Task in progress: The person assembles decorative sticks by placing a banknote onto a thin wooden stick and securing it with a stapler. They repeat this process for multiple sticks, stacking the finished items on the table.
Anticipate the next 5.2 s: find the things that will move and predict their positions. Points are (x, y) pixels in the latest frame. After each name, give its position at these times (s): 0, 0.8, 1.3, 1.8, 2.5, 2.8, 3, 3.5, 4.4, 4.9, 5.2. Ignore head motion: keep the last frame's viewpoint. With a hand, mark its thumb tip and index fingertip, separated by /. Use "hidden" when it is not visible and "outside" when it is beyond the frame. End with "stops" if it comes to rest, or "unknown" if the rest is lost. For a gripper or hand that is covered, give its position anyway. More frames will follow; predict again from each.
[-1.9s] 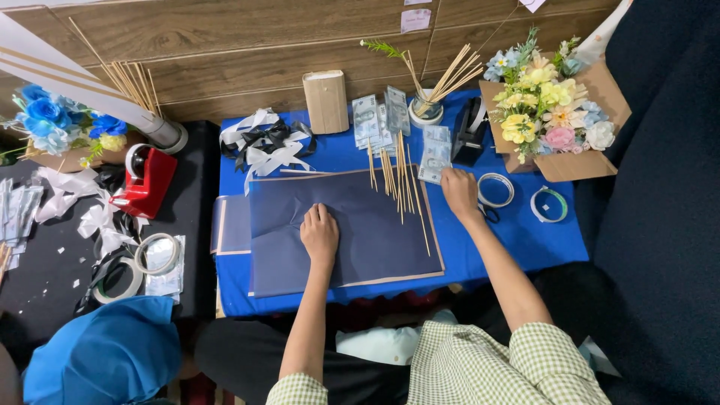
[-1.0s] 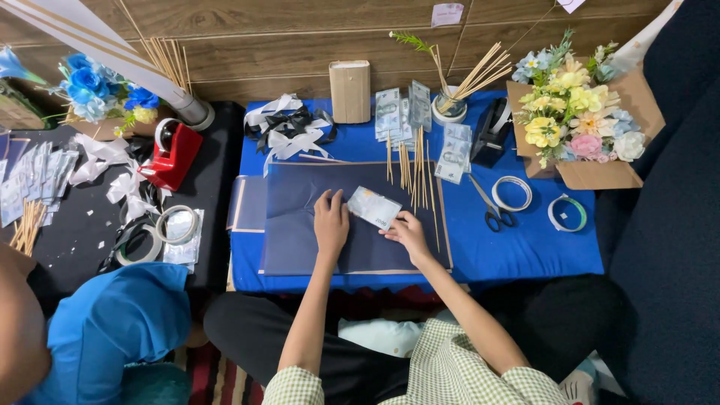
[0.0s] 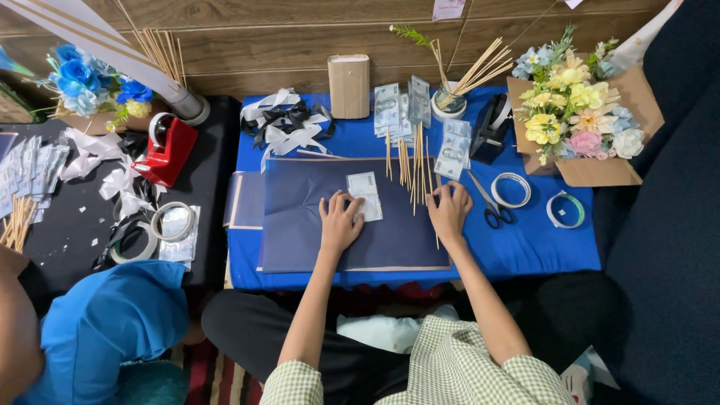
pale blue banknote: (364, 196) (361, 185) (358, 180) stops
thin wooden stick: (432, 206) (384, 239) (372, 227) (375, 238) stops
left hand: (361, 216)/(363, 201) (358, 202)/(356, 193) (356, 199)/(354, 187) (357, 199)/(353, 185) (354, 201)/(353, 183) (354, 200)/(353, 182) (353, 199)/(352, 180) (360, 203)/(363, 190) (367, 201)/(355, 185) stops
right hand: (429, 196)/(437, 195) (378, 226)/(384, 227) (366, 207)/(362, 188) (369, 215)/(361, 198) (364, 219)/(360, 200) (364, 219)/(361, 200) (364, 219)/(361, 200) (364, 218)/(364, 202) (486, 164)/(491, 155) (502, 137)/(505, 137) (494, 132)/(496, 134)

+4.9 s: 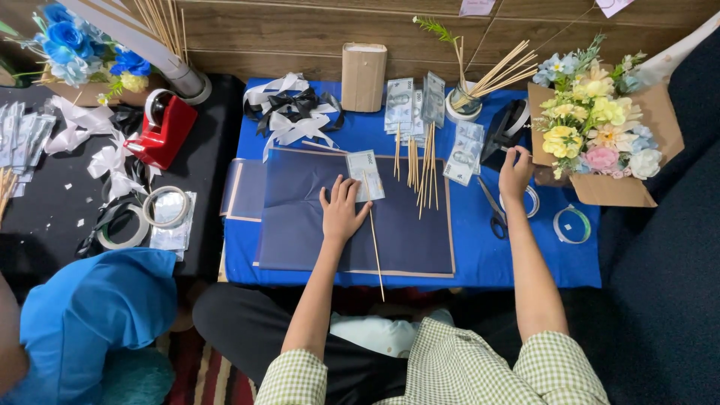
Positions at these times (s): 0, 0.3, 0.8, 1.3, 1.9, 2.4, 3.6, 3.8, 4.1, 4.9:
right hand: (514, 147)/(516, 146) (505, 140)/(507, 142) (501, 144)/(501, 148) (500, 153)/(500, 155) (448, 170)/(445, 168) (373, 171)/(362, 147) (357, 175)/(350, 146) (360, 174)/(355, 147) (366, 177)/(358, 149) (448, 171)/(442, 162)

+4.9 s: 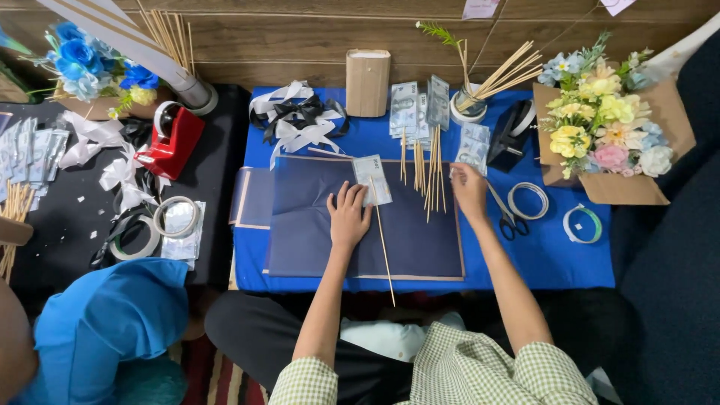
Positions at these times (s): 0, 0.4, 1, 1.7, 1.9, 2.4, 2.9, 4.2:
right hand: (455, 172)/(449, 164) (516, 150)/(521, 145) (510, 142)/(511, 144) (505, 152)/(506, 157) (509, 153)/(509, 157) (506, 160)/(507, 162) (456, 189)/(451, 184) (372, 194)/(353, 166)

